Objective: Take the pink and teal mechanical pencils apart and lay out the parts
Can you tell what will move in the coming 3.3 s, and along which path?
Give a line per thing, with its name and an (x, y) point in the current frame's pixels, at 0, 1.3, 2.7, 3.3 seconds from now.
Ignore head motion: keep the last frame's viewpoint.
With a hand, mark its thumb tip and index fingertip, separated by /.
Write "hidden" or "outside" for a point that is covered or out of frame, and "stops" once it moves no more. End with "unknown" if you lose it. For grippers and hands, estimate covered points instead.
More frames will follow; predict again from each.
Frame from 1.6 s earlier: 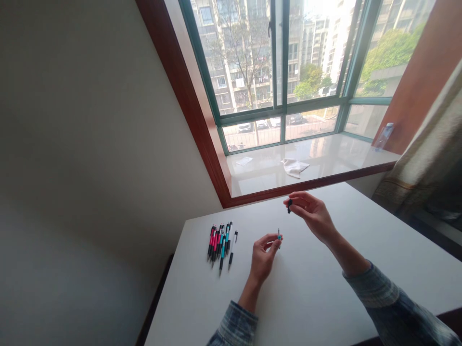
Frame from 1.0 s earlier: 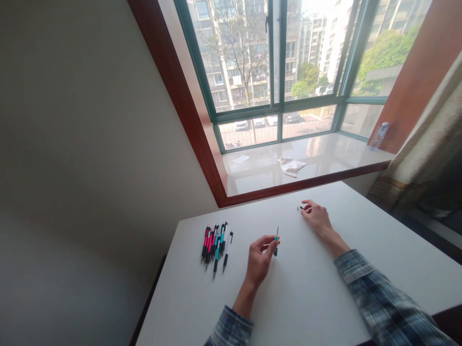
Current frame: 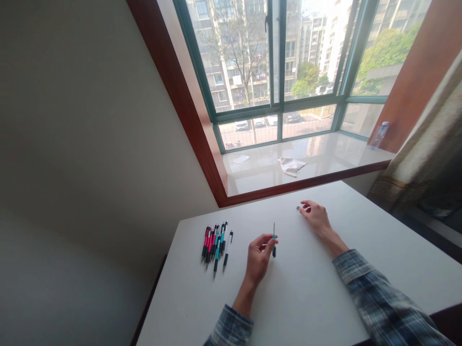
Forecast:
teal pencil barrel: (274, 246) (256, 241) (246, 240) (256, 240)
thin inner lead tube: (274, 229) (267, 236) (300, 217) hidden
left hand: (276, 238)/(278, 238) (268, 235)/(267, 233) (257, 230)/(256, 233) (264, 233)/(267, 233)
right hand: (300, 207)/(300, 204) (268, 239)/(267, 240) (305, 222)/(303, 221) (300, 222)/(297, 215)

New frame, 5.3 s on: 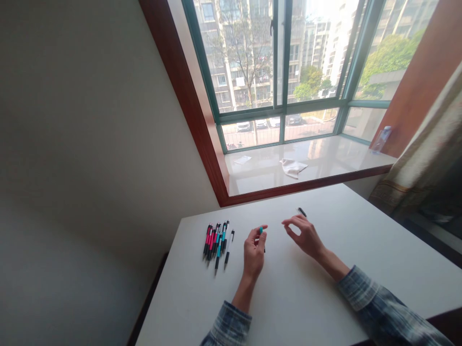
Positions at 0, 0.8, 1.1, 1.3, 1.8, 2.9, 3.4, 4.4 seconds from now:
teal pencil barrel: (261, 233) (266, 230) (283, 230) (282, 229) (314, 208) (307, 216) (306, 215) (307, 220)
left hand: (266, 231)/(266, 226) (258, 229)/(256, 227) (281, 242)/(277, 240) (280, 241)/(277, 239) (275, 238)/(272, 238) (276, 237)/(272, 237) (275, 236)/(274, 236) (279, 238)/(277, 234)
right hand: (287, 227)/(283, 226) (276, 234)/(275, 232) (287, 224)/(282, 221) (286, 224)/(282, 221) (316, 213)/(319, 211) (311, 222)/(311, 223) (308, 221)/(308, 222) (300, 212)/(297, 212)

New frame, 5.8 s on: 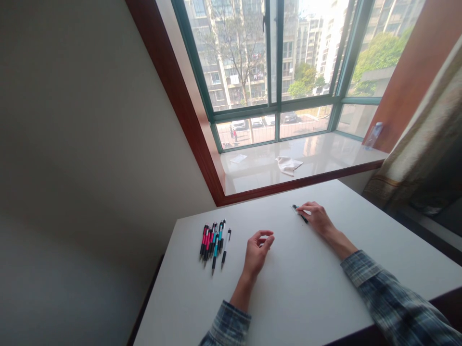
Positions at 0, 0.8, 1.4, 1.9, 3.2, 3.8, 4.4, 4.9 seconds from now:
white pencil barrel: (226, 247) (226, 247) (230, 243) (233, 239) (268, 233) (261, 238) stops
small metal pencil tip: (222, 267) (222, 267) (231, 245) (238, 230) hidden (272, 224) stops
black rubber grip: (224, 257) (224, 257) (231, 244) (236, 235) (279, 222) (268, 230) stops
left hand: (275, 235)/(274, 235) (275, 235)/(274, 235) (231, 235)/(228, 237) (234, 239)/(231, 239) (265, 242)/(265, 229) (262, 241)/(265, 234) stops
right hand: (299, 210)/(297, 212) (297, 212)/(295, 212) (280, 227)/(276, 229) (274, 230)/(270, 233) (273, 225)/(277, 219) (300, 213)/(301, 206) (294, 210)/(296, 199) (296, 210)/(296, 200)

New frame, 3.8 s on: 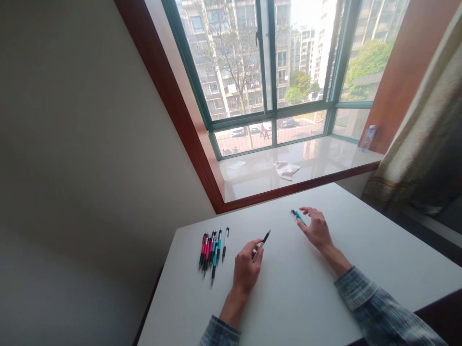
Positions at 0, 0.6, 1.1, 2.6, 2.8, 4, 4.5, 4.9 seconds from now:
right hand: (299, 218)/(300, 211) (293, 215)/(294, 204) (295, 215)/(294, 205) (302, 212)/(299, 213) (301, 213)/(299, 214) (267, 232)/(280, 243) (268, 233)/(279, 242) (268, 235)/(266, 236)

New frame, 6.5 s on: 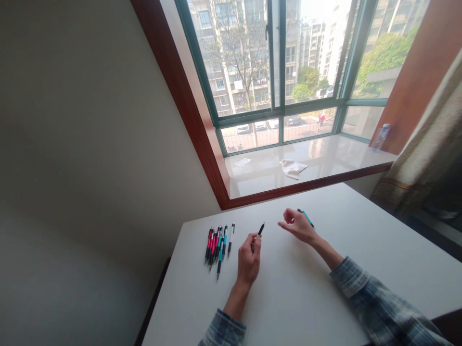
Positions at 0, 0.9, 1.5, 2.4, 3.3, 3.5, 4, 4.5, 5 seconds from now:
white pencil barrel: (257, 238) (263, 244) (265, 242) (264, 244) (266, 248) (266, 248) (266, 248) (264, 243) (266, 244)
black rubber grip: (261, 229) (267, 236) (267, 236) (266, 232) (269, 233) (268, 232) (285, 207) (298, 203) (297, 212)
thin inner lead tube: hidden hidden hidden hidden hidden hidden (270, 230) (259, 232) (263, 231)
left hand: (261, 237)/(263, 239) (266, 240)/(271, 242) (268, 241)/(272, 243) (266, 240)/(272, 242) (269, 240)/(274, 245) (269, 241)/(274, 249) (270, 243)/(271, 241) stops
right hand: (280, 222)/(286, 223) (267, 230)/(276, 237) (268, 232)/(265, 219) (269, 232)/(266, 215) (269, 232)/(265, 217) (270, 231)/(266, 215) (288, 207)/(286, 193) (299, 207)/(296, 201) (297, 213)/(292, 203)

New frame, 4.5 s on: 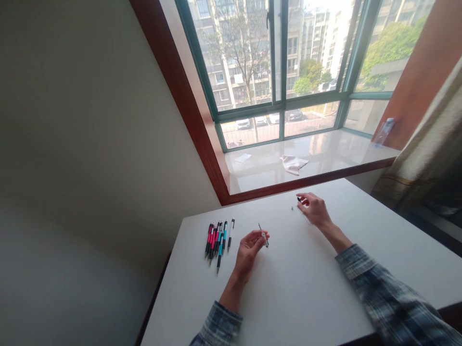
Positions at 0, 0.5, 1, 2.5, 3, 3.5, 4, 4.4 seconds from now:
white pencil barrel: (264, 238) (266, 239) (267, 241) (251, 239) (255, 241) (242, 237) stops
black rubber grip: (300, 199) (298, 208) (297, 208) (300, 212) stops
thin inner lead tube: (260, 228) (264, 227) (264, 226) (265, 242) (267, 243) (263, 236) (288, 221) (292, 218)
left hand: (266, 238)/(267, 234) (269, 238)/(269, 234) (269, 238)/(269, 234) (265, 236)/(263, 235) (268, 239)/(267, 243) (253, 230)/(252, 232) (256, 231)/(255, 233) (256, 232)/(255, 235)
right hand: (300, 202)/(297, 196) (298, 209)/(293, 198) (297, 209)/(292, 200) (265, 240)/(264, 242) (266, 245)/(265, 245) (272, 244)/(272, 243) (293, 228)/(290, 225) (298, 224)/(295, 223)

